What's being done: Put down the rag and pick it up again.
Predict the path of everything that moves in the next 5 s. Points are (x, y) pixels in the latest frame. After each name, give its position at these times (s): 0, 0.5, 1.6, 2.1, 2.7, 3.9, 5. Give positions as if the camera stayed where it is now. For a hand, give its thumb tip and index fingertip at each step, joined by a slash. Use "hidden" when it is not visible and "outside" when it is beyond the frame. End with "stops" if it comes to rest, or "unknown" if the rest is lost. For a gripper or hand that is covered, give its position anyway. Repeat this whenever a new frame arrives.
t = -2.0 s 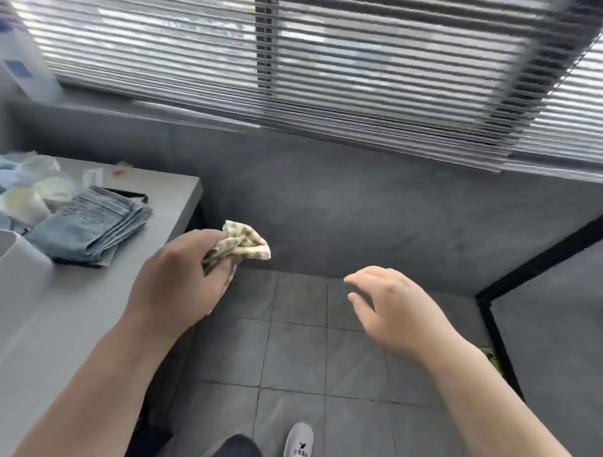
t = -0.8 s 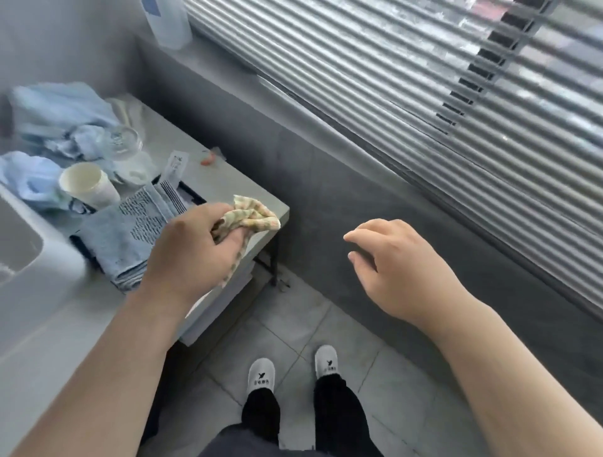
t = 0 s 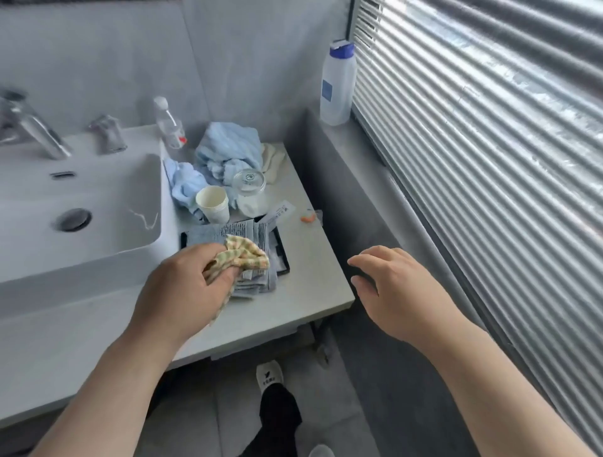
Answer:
green and beige checkered rag: (237, 257) (208, 189) (258, 158) (271, 154) (283, 151) (273, 143) (275, 136)
left hand: (233, 267)/(230, 261) (206, 199)/(200, 186) (245, 150)/(248, 145) (259, 138)/(247, 145) (275, 152)/(273, 145) (254, 148)/(250, 155) (255, 126)/(256, 117)
right hand: (355, 274)/(346, 257) (306, 183)/(299, 181) (281, 151)/(270, 137) (294, 149)/(276, 143) (290, 135)/(278, 129) (287, 131)/(289, 128) (293, 117)/(290, 118)

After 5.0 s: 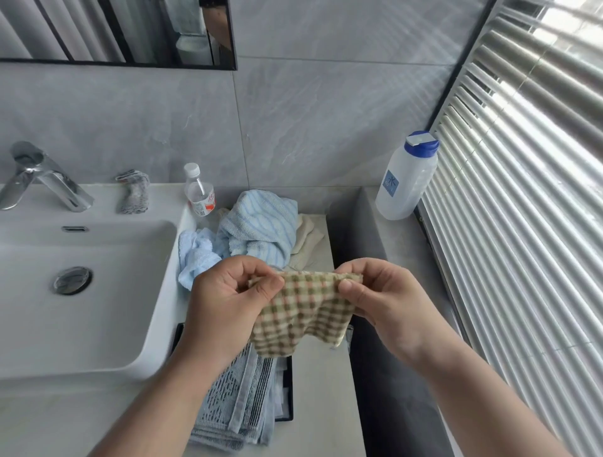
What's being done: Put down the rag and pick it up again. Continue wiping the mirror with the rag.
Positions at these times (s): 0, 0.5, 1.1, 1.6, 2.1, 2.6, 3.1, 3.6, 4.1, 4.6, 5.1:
green and beige checkered rag: (302, 309) (327, 301) (307, 287) (320, 309) (316, 310) (274, 265) (241, 202) outside outside outside hidden
left hand: (278, 279)/(280, 280) (322, 292)/(325, 282) (279, 287)/(282, 267) (318, 325)/(316, 302) (319, 290)/(317, 295) (270, 256)/(279, 249) (252, 199)/(248, 181) outside outside unknown
right hand: (335, 283)/(330, 281) (358, 251)/(331, 267) (338, 283)/(326, 260) (332, 264)/(337, 256) (326, 264)/(333, 261) (338, 198)/(333, 187) (319, 106)/(318, 84) outside outside outside outside

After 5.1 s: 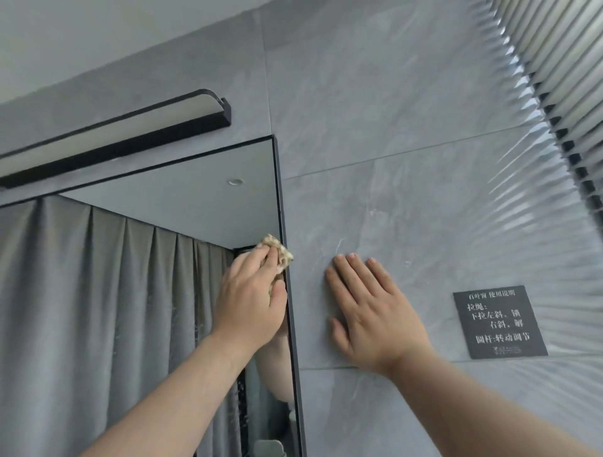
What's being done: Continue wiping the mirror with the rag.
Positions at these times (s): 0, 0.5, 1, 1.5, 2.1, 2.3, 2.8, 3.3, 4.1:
green and beige checkered rag: (270, 256) (263, 175) (260, 168) (265, 308) (262, 182) (263, 167) (260, 265) (261, 397) (261, 320)
left hand: (276, 279)/(272, 252) (276, 182)/(266, 159) (271, 176)/(266, 153) (282, 342)/(278, 295) (277, 194)/(267, 166) (277, 173)/(266, 151) (275, 287)/(269, 248) (271, 454)/(286, 391) (275, 357)/(278, 308)
right hand: (337, 317)/(339, 270) (338, 316)/(339, 270) (336, 315)/(340, 268) (336, 316)/(339, 268) (335, 315)/(338, 267) (335, 317)/(338, 268) (335, 360)/(341, 304) (335, 360)/(341, 305) (335, 398)/(342, 339)

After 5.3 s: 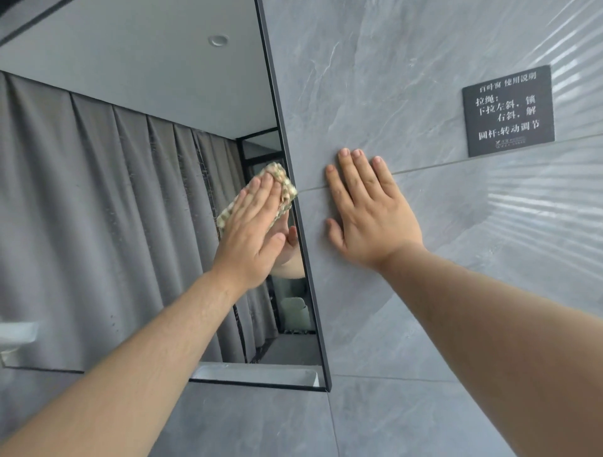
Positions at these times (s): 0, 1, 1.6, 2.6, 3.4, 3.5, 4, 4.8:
green and beige checkered rag: (263, 194) (259, 180) (277, 292) (274, 317) (271, 363) (275, 378) (267, 266) (292, 339)
left hand: (278, 228)/(275, 182) (265, 204)/(265, 166) (275, 317)/(288, 283) (284, 351)/(282, 308) (277, 394)/(292, 355) (281, 419)/(297, 376) (273, 295)/(279, 258) (300, 367)/(310, 332)
right hand: (333, 213)/(338, 162) (333, 214)/(338, 162) (334, 219)/(340, 168) (345, 253)/(347, 205) stops

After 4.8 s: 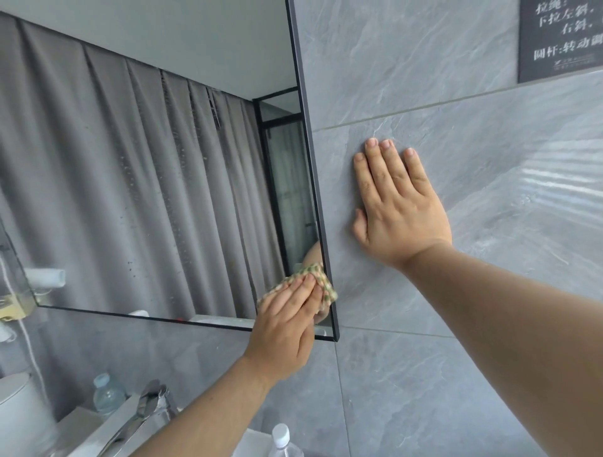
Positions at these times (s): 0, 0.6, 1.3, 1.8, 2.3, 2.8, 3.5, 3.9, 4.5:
green and beige checkered rag: (301, 287) (252, 255) (190, 222) (298, 190) (189, 120) (176, 103) (282, 215) (232, 45) (276, 207)
left hand: (309, 314)/(320, 282) (248, 265)/(249, 249) (193, 237)/(174, 219) (297, 202)/(301, 172) (185, 136)/(172, 101) (176, 116)/(161, 90) (286, 226)/(306, 207) (219, 65)/(218, 25) (263, 231)/(285, 192)
right hand: (360, 202)/(366, 148) (362, 201)/(367, 147) (363, 200)/(368, 149) (364, 199)/(368, 149) (365, 199)/(368, 149) (362, 179)/(354, 132) (349, 135)/(351, 76) stops

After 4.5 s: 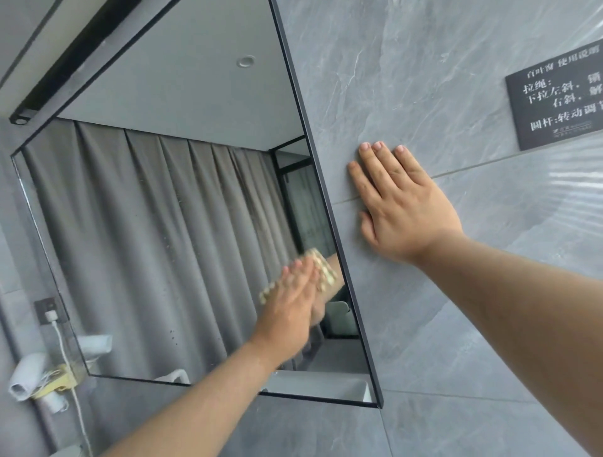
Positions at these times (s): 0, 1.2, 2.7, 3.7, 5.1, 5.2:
green and beige checkered rag: (305, 274) (321, 279) (242, 158) (289, 134) (288, 189) (328, 234)
left hand: (295, 297)/(312, 261) (317, 288)/(321, 260) (237, 176)/(235, 150) (275, 153)/(283, 116) (282, 213)/(279, 180) (324, 261)/(320, 226)

